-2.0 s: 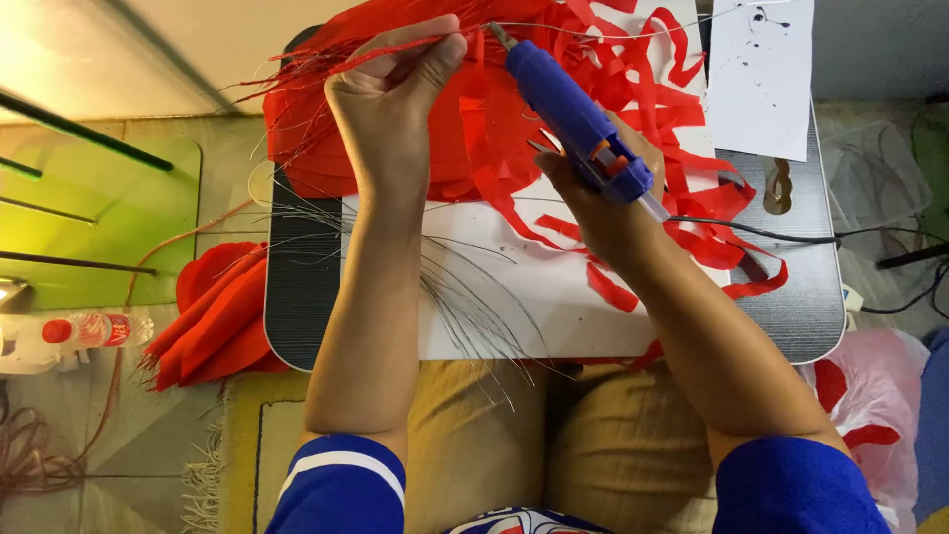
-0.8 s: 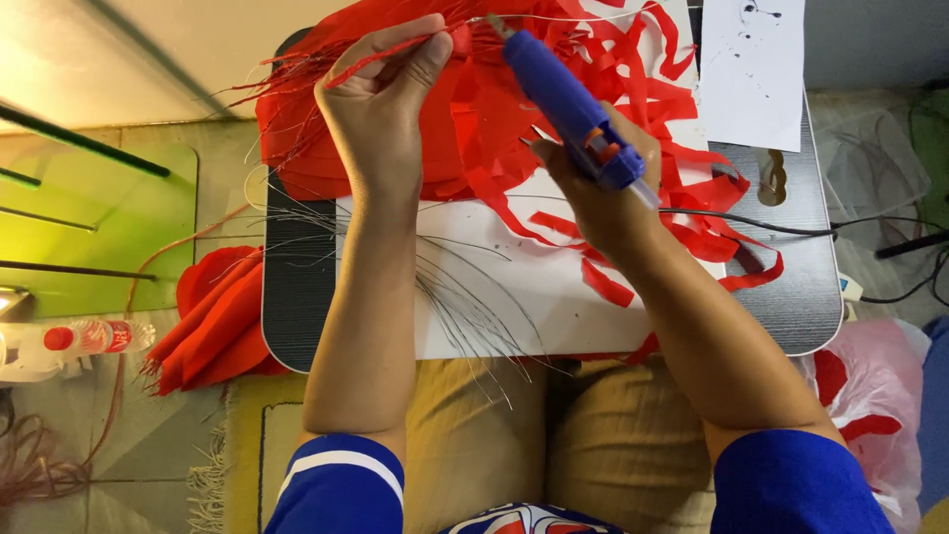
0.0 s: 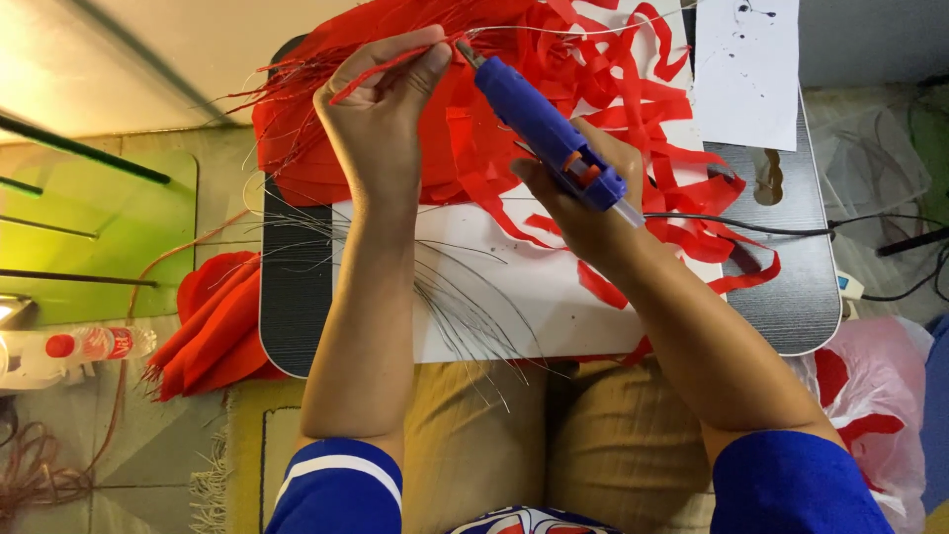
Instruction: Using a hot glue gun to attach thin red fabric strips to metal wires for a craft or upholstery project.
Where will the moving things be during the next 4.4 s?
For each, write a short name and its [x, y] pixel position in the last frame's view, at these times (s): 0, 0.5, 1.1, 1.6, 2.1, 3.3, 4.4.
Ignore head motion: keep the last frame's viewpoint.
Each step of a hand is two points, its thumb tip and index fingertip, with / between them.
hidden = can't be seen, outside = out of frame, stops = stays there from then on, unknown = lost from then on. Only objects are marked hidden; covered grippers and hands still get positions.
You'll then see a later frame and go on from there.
blue hot glue gun: [546, 129] [567, 106] [581, 122] [580, 119] [572, 127] [582, 110] [691, 84]
metal wire wrapped with red fabric strip: [454, 37] [452, 34] [460, 38] [465, 40] [465, 39] [464, 36] [416, 26]
left hand: [446, 51]/[433, 30] [441, 48]/[429, 33] [453, 55]/[441, 37] [459, 56]/[446, 36] [463, 57]/[447, 38] [457, 53]/[441, 37] [393, 40]/[388, 21]
right hand: [512, 163]/[540, 157] [529, 144]/[574, 160] [538, 152]/[566, 133] [539, 151]/[571, 150] [535, 149]/[569, 152] [544, 139]/[570, 130] [672, 126]/[710, 104]

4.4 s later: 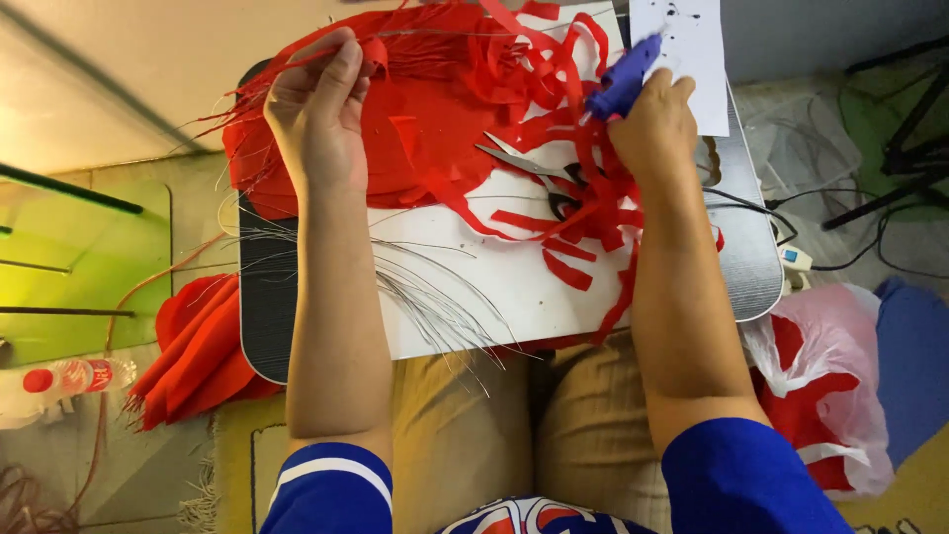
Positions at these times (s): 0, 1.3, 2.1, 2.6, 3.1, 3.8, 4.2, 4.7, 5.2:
blue hot glue gun: [629, 80] hidden [609, 101] stops
metal wire wrapped with red fabric strip: [371, 39] [443, 108] [438, 138] [382, 88] [333, 60] [349, 50] [349, 49] [388, 61] [389, 122]
left hand: [351, 52]/[345, 35] [438, 115]/[437, 105] [428, 120]/[441, 135] [348, 78]/[329, 75] [308, 64]/[271, 48] [299, 53]/[301, 42] [305, 48]/[316, 44] [347, 51]/[361, 55] [366, 104]/[378, 98]
right hand: [618, 119]/[649, 97] [459, 91]/[478, 92] [449, 145]/[450, 151] [554, 51]/[542, 57] [575, 201]/[556, 137] [425, 188]/[423, 162] [365, 113]/[391, 78] [405, 61]/[412, 69] [407, 133]/[422, 130]

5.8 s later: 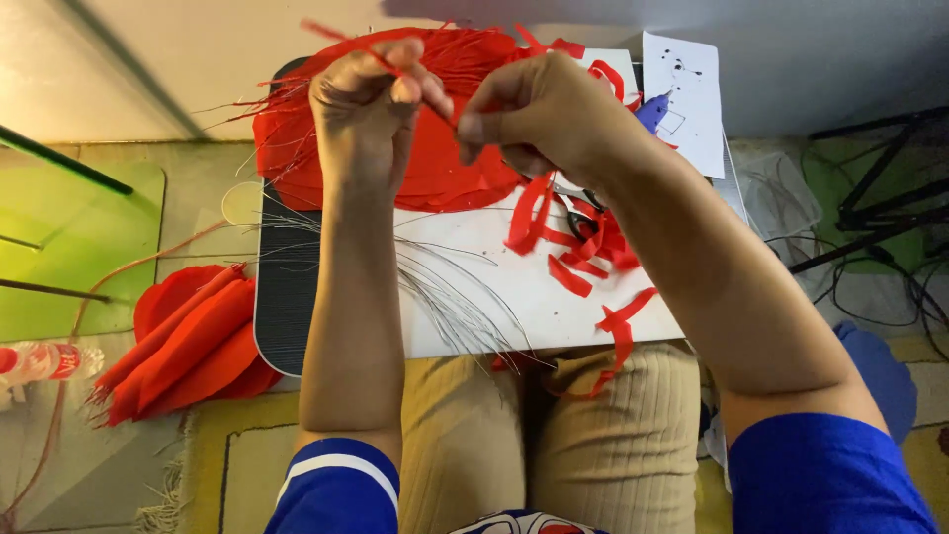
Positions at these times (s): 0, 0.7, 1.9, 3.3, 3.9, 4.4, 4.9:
metal wire wrapped with red fabric strip: [445, 116] [473, 132] [481, 153] [485, 106] [484, 96] [504, 97] [513, 121]
left hand: [418, 89]/[385, 65] [454, 71]/[470, 54] [456, 88]/[475, 37] [443, 68]/[454, 65] [395, 48]/[420, 44] [436, 61]/[465, 44] [497, 91]/[505, 93]
right hand: [466, 132]/[466, 141] [483, 150]/[491, 170] [488, 172]/[510, 177] [500, 118]/[505, 125] [513, 116]/[519, 116] [518, 113]/[529, 123] [521, 129]/[525, 150]

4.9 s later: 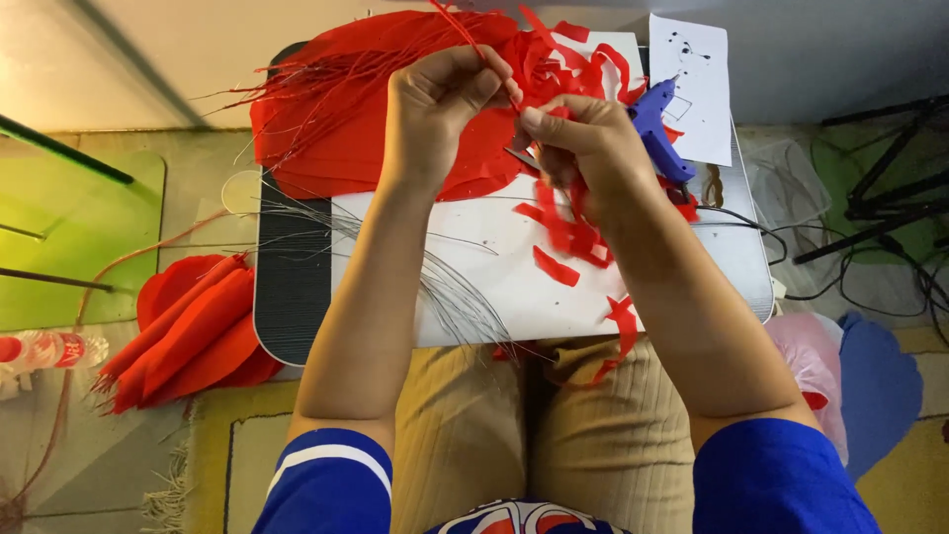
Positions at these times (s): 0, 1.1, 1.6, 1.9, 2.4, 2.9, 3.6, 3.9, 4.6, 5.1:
metal wire wrapped with red fabric strip: [516, 105] [504, 93] [500, 93] [497, 85] [494, 88] [494, 82] [505, 82] [494, 79] [391, 26] [396, 23]
left hand: [499, 74]/[509, 76] [487, 63]/[505, 45] [499, 79]/[506, 85] [494, 74]/[495, 69] [483, 76]/[491, 15] [487, 70]/[490, 56] [486, 66]/[496, 69] [461, 55]/[476, 58] [383, 26]/[389, 19] [378, 35]/[376, 24]
right hand: [524, 114]/[528, 136] [508, 110]/[512, 115] [497, 104]/[511, 125] [503, 92]/[504, 115] [492, 102]/[506, 109] [504, 97]/[500, 93] [515, 87]/[508, 95] [542, 74]/[538, 95] [762, 79]/[753, 82] [649, 158]/[681, 137]

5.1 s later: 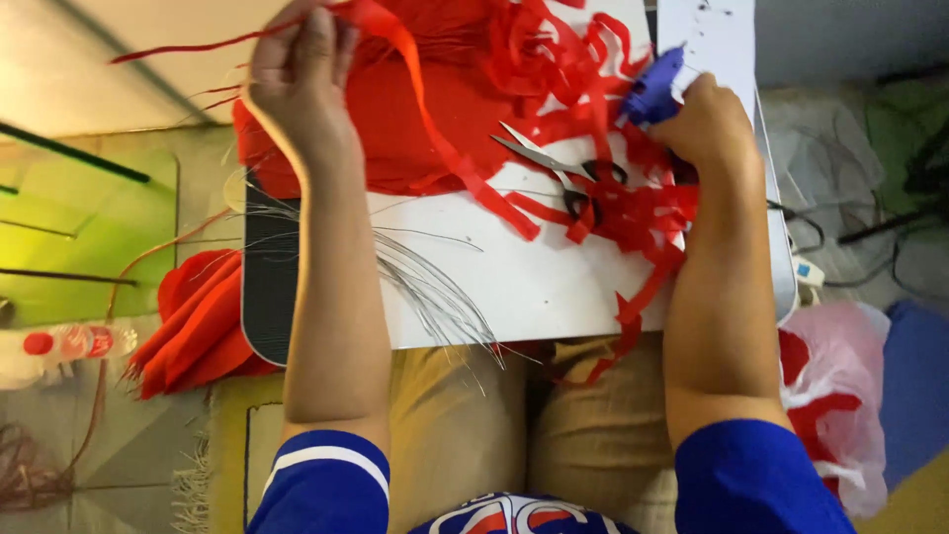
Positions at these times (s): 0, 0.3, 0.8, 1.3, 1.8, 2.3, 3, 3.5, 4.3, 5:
blue hot glue gun: [655, 89] outside [593, 89] [552, 110] [546, 111] [553, 109] [558, 104] [563, 103] [567, 89] [664, 101]
metal wire wrapped with red fabric strip: [338, 9] [363, 5] [426, 23] [446, 36] [446, 38] [438, 34] [441, 33] [434, 32] [349, 9] [418, 25]
left hand: [320, 24]/[316, 13] [341, 16]/outside [400, 29]/[396, 13] [428, 41]/[424, 26] [436, 43]/[429, 31] [424, 41]/[416, 26] [423, 37]/[416, 25] [417, 35]/[410, 23] [330, 25]/[315, 3] [390, 35]/[386, 19]
right hand: [655, 135]/[692, 110] [752, 30]/[776, 14] [561, 149]/[569, 110] [515, 165]/[555, 143] [509, 167]/[558, 144] [512, 158]/[561, 145] [520, 148]/[554, 140] [522, 142]/[563, 142] [526, 126]/[593, 88] [562, 84]/[563, 78]

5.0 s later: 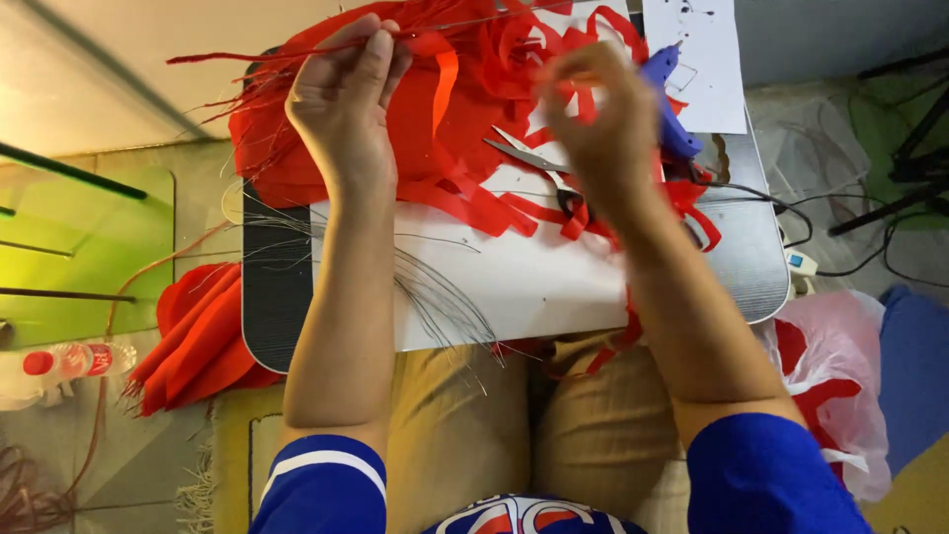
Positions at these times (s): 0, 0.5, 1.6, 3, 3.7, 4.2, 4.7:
metal wire wrapped with red fabric strip: [408, 33] [399, 33] [468, 137] [402, 46] [384, 39] stops
left hand: [382, 43]/[377, 28] [383, 37]/[375, 23] [473, 127]/[467, 133] [370, 36]/[369, 34] [357, 33]/[353, 23] [345, 34]/[337, 21] [354, 31]/[352, 26]
right hand: [549, 84]/[550, 79] [475, 71]/[486, 71] [509, 182]/[513, 199] [484, 248]/[487, 269] [468, 114]/[465, 104] [553, 47]/[588, 112] [537, 60]/[527, 71]

